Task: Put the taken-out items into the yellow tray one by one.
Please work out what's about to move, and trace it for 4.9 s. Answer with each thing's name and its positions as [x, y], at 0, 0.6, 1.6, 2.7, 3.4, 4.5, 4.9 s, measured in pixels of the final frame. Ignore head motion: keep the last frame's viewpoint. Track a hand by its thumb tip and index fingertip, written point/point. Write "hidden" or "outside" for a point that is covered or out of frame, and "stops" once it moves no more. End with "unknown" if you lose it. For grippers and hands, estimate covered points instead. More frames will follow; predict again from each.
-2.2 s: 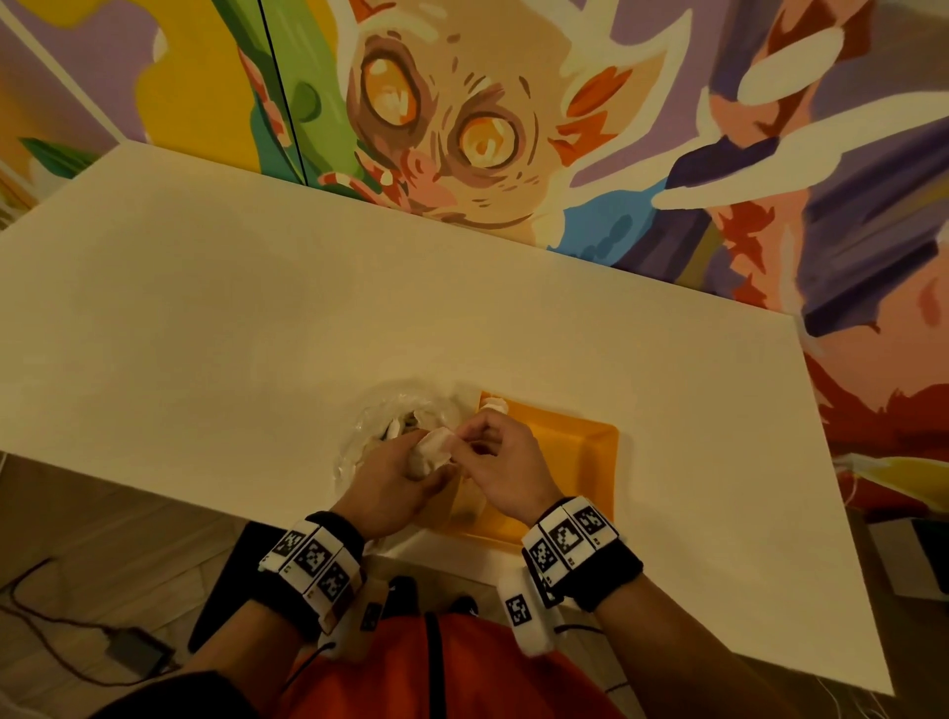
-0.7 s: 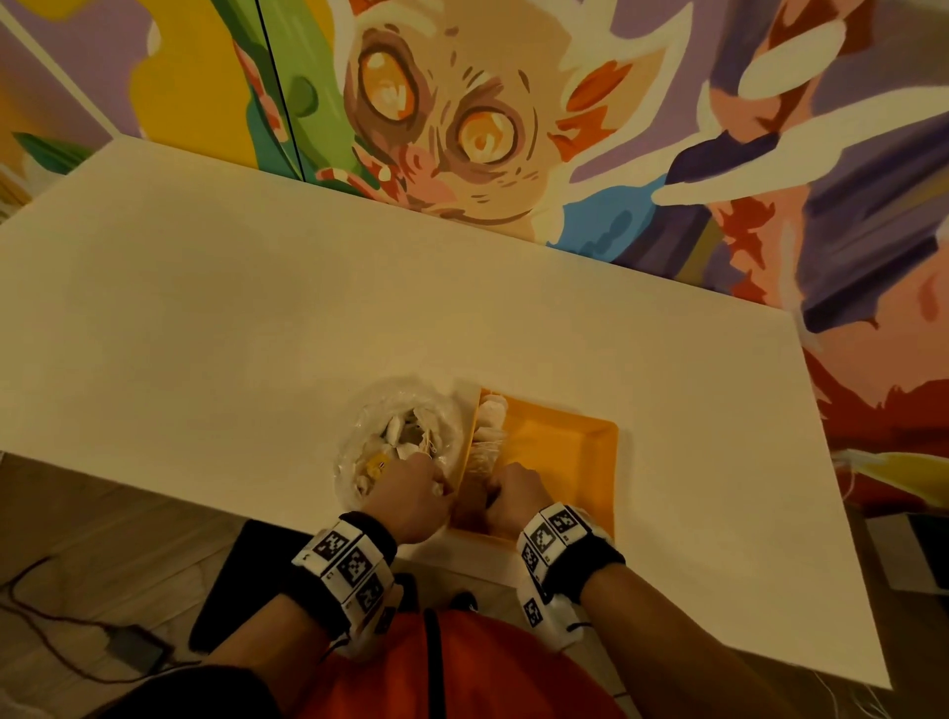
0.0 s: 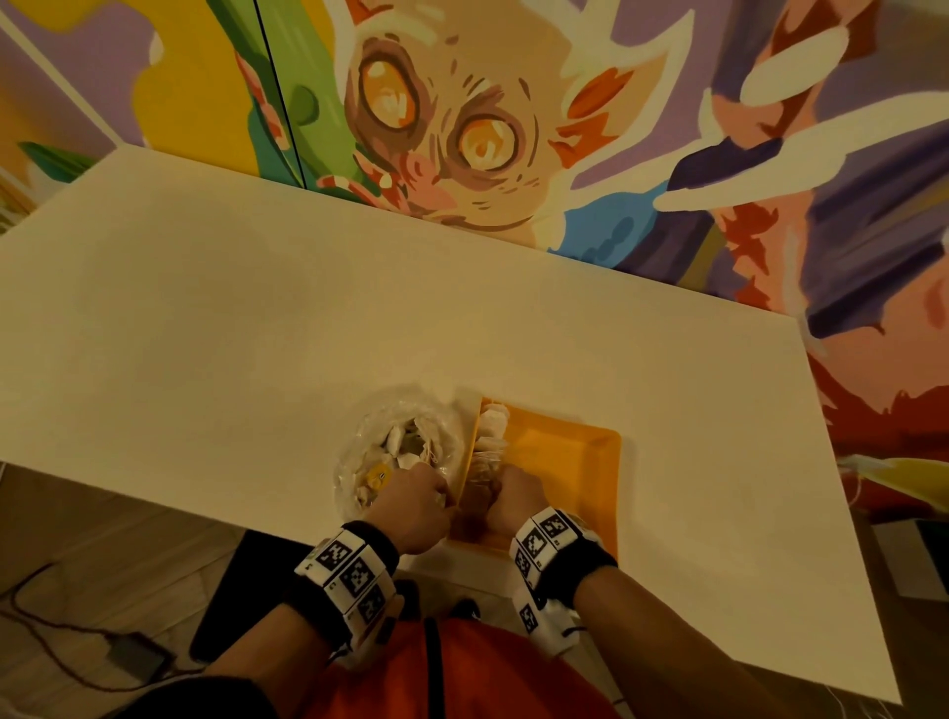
white tea bag: hidden [444, 447] [436, 437] [460, 442] [484, 491] [476, 495] hidden
left hand: [455, 504]/[451, 510] [440, 421]/[454, 436] [427, 429]/[434, 430] [459, 440]/[468, 439] [452, 470]/[451, 479] [456, 510]/[453, 507] [476, 512]/[464, 457]
right hand: [485, 506]/[490, 490] [442, 442]/[454, 444] [437, 462]/[451, 444] [463, 444]/[463, 431] [477, 506]/[489, 506] [478, 514]/[487, 493] [456, 464]/[462, 464]

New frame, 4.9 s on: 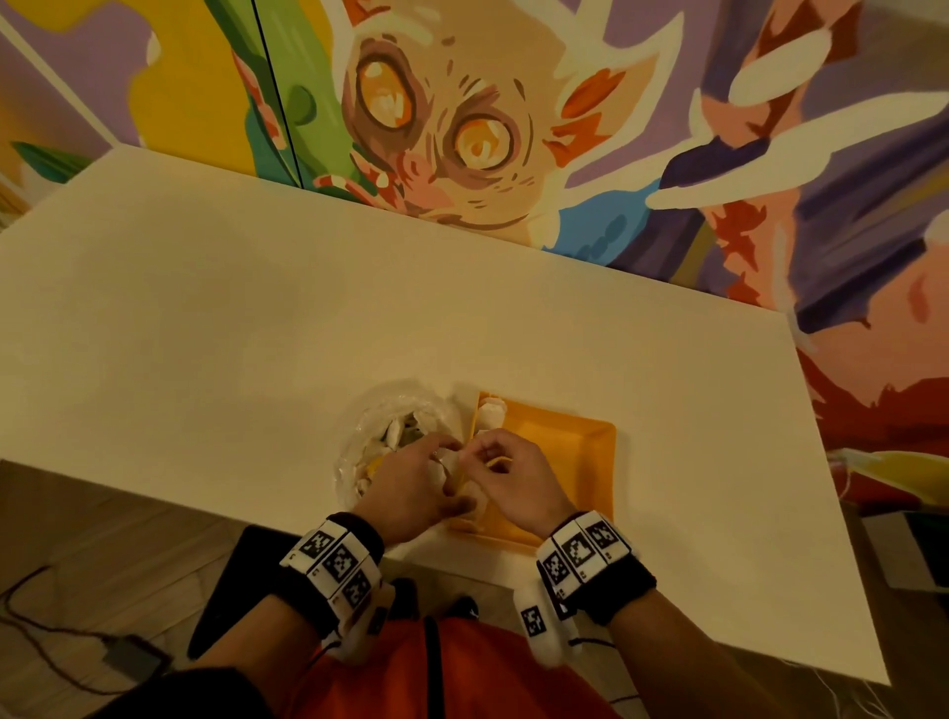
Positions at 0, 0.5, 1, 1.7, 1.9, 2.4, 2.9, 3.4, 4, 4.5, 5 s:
clear plastic bag of tea bags: [396, 439] [396, 439] [396, 439] [396, 439] [396, 439] [410, 441] [413, 441] [403, 461] [398, 442] stops
white tea bag: [449, 461] [463, 450] [479, 493] [473, 497] [472, 499] hidden hidden hidden hidden hidden hidden
white tea bag: hidden hidden hidden hidden hidden hidden hidden [383, 434] [398, 439] [410, 436] [451, 419]
left hand: [476, 501]/[464, 448] [466, 460]/[473, 455] [458, 484]/[467, 478] [478, 501]/[464, 489] [447, 485]/[451, 478] [416, 460]/[402, 461] [399, 458]/[392, 456] [385, 423]/[388, 433] [394, 436]/[397, 418] [389, 415]/[399, 418] [447, 418]/[446, 416]
right hand: [456, 455]/[462, 454] [462, 456]/[469, 449] [482, 497]/[487, 490] [463, 513]/[457, 495] [470, 515]/[471, 503] [447, 471]/[441, 463] [434, 491]/[424, 475] [430, 463]/[422, 457] [404, 452]/[404, 440] [426, 433]/[424, 434] [451, 424]/[451, 423]

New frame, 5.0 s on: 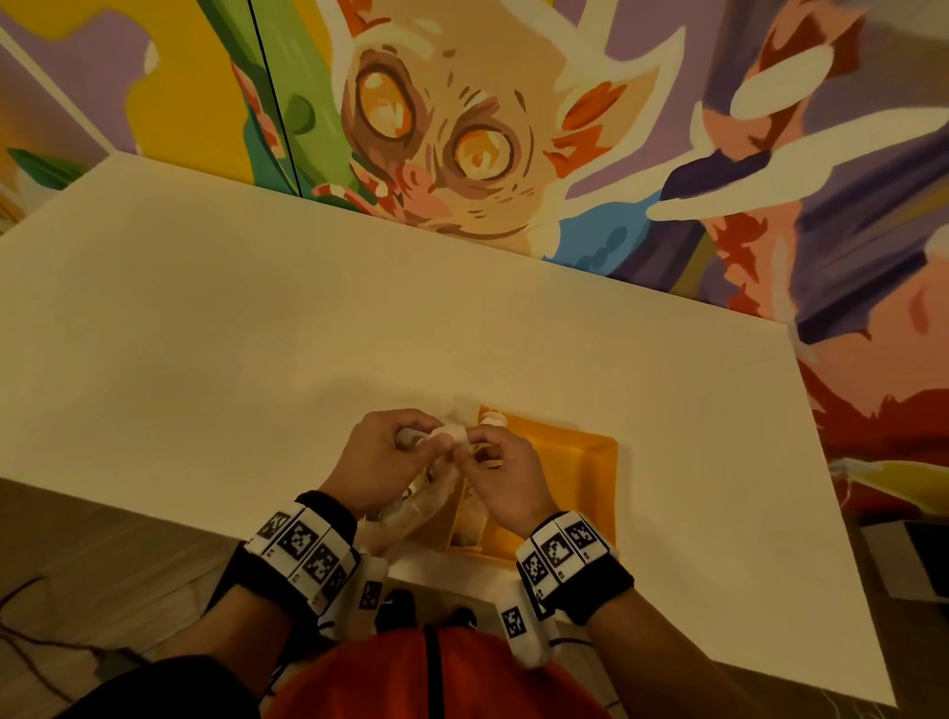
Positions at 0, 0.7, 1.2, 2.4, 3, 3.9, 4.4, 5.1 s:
white tea bag: [451, 436] [523, 439] [518, 432] hidden hidden hidden hidden hidden
white tea bag: hidden hidden hidden [454, 445] [455, 440] [532, 447] [523, 441] [520, 438]
left hand: [447, 435]/[446, 433] [465, 469]/[462, 468] [465, 476]/[460, 478] [429, 394]/[462, 425] [446, 428]/[449, 425] [460, 490]/[464, 481] stops
right hand: [451, 441]/[450, 440] [528, 447]/[527, 462] [521, 426]/[519, 455] [441, 460]/[459, 435] [458, 440]/[464, 445] [535, 450]/[538, 449] [523, 446]/[523, 441] [526, 428]/[526, 444]

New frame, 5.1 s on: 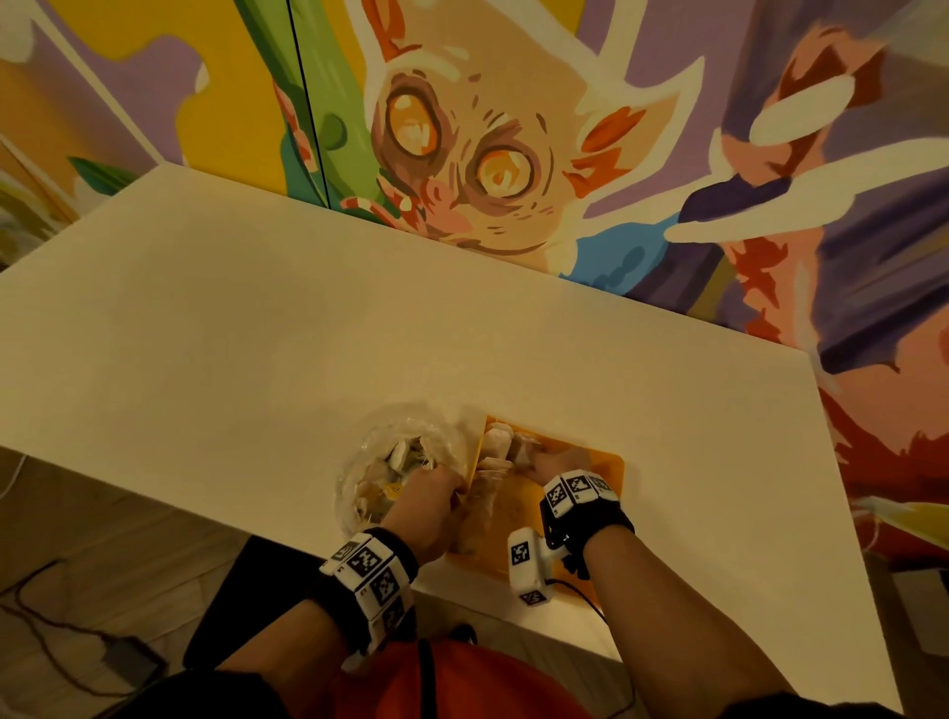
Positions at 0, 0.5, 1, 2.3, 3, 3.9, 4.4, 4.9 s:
clear plastic bag of tea bags: [399, 464] [399, 464] [414, 464] [392, 467] [384, 485] stops
white tea bag: hidden hidden hidden hidden [394, 444] [441, 450] [462, 463] [535, 461]
white tea bag: hidden hidden hidden hidden hidden [411, 447] [423, 448] [450, 484]
left hand: [457, 493]/[467, 485] [460, 492]/[468, 485] [411, 456]/[391, 452] [428, 456]/[422, 475] [390, 449]/[403, 459] [434, 450]/[442, 446] [442, 452]/[448, 455] [459, 485]/[453, 495]
right hand: [533, 441]/[532, 457] [526, 468]/[529, 456] [501, 460]/[500, 462] [440, 491]/[428, 480] [410, 458]/[422, 432] [440, 459]/[454, 440] [463, 467]/[470, 478] [546, 469]/[540, 474]

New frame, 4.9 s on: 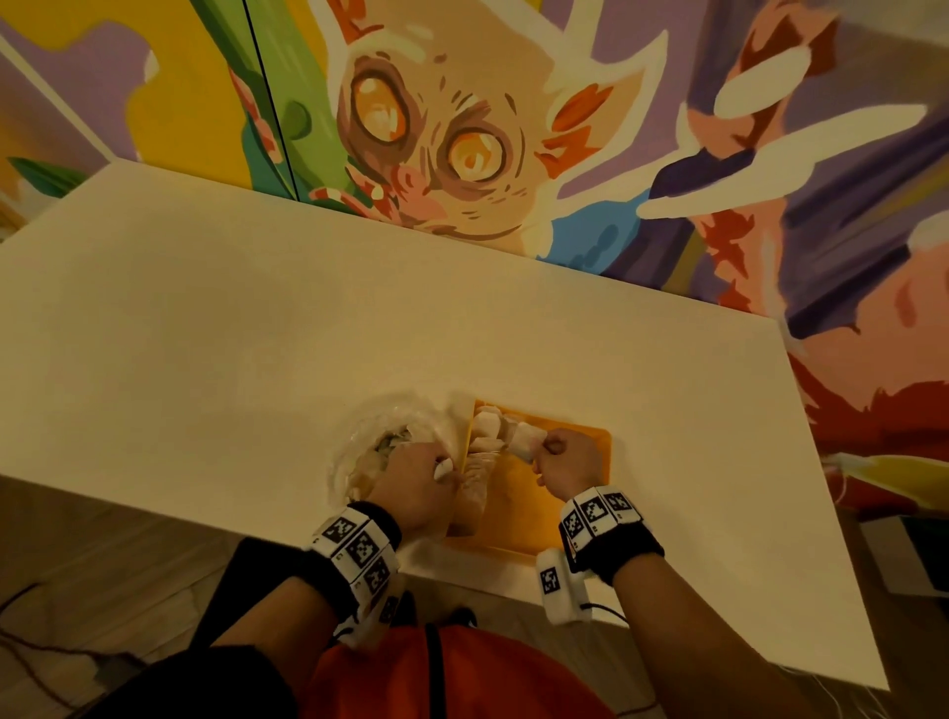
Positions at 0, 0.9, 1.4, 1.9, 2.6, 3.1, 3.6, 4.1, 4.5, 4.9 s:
white tea bag: [525, 440] [513, 430] [513, 429] [513, 424] [513, 424] [513, 424] [513, 424] hidden hidden hidden
white tea bag: [443, 468] [450, 471] [444, 468] [446, 462] [454, 441] [467, 452] [530, 435] [513, 435] stops
left hand: [452, 469]/[447, 479] [450, 479]/[443, 495] [455, 471]/[449, 479] [460, 483]/[458, 454] [441, 438]/[451, 439] [447, 443]/[456, 446] [451, 474]/[454, 471] [457, 472]/[457, 465] [454, 473]/[458, 466] [464, 449]/[464, 450]
right hand: [536, 447]/[531, 452] [512, 442]/[515, 447] [517, 445]/[516, 439] [446, 473]/[440, 442] [452, 446]/[456, 437] [461, 462]/[461, 461] [530, 443]/[529, 451] [503, 455]/[512, 454] [503, 452]/[512, 454] [508, 448]/[514, 445]

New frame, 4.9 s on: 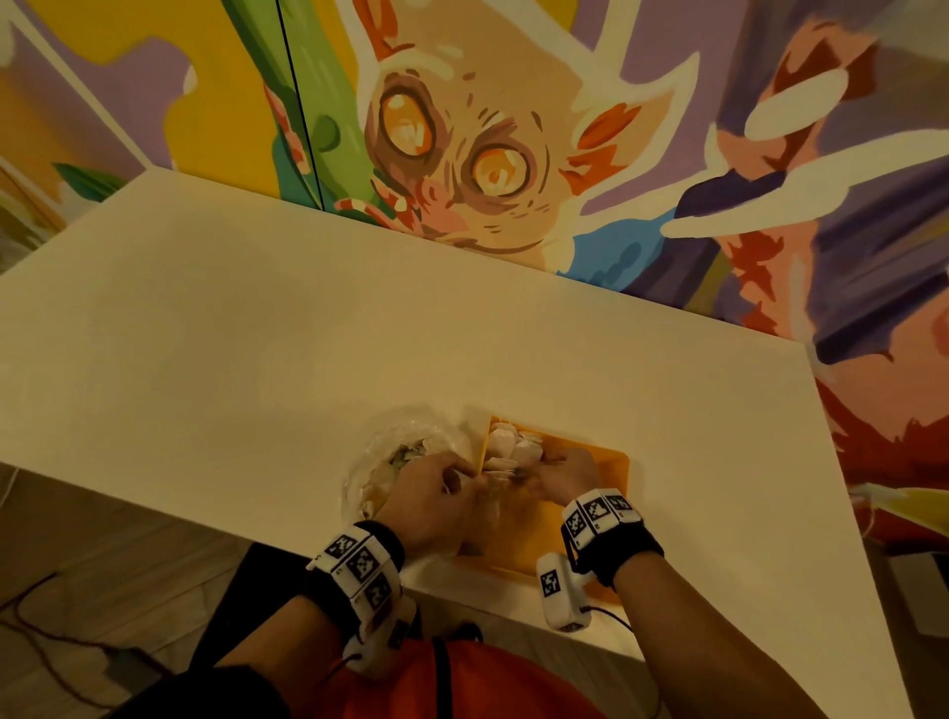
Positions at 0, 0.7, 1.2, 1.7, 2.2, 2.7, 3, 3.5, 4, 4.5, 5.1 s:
white tea bag: hidden [452, 466] [479, 450] [477, 459] [541, 467] [526, 466] stops
left hand: [478, 468]/[478, 469] [424, 397]/[464, 420] [470, 442]/[477, 438] [470, 446]/[477, 443] [470, 491]/[471, 468] [473, 497]/[476, 471] [472, 494]/[482, 476] [463, 485]/[468, 471] [400, 502]/[383, 480] [393, 510]/[382, 486] [380, 474]/[376, 477]
right hand: [522, 467]/[528, 464] [454, 469]/[464, 470] [480, 445]/[481, 442] [480, 469]/[488, 478] [544, 473]/[546, 476] [528, 484]/[534, 490] [512, 473]/[518, 462] [525, 473]/[537, 463] [446, 490]/[440, 483] [417, 530]/[404, 514] [419, 531]/[406, 518]

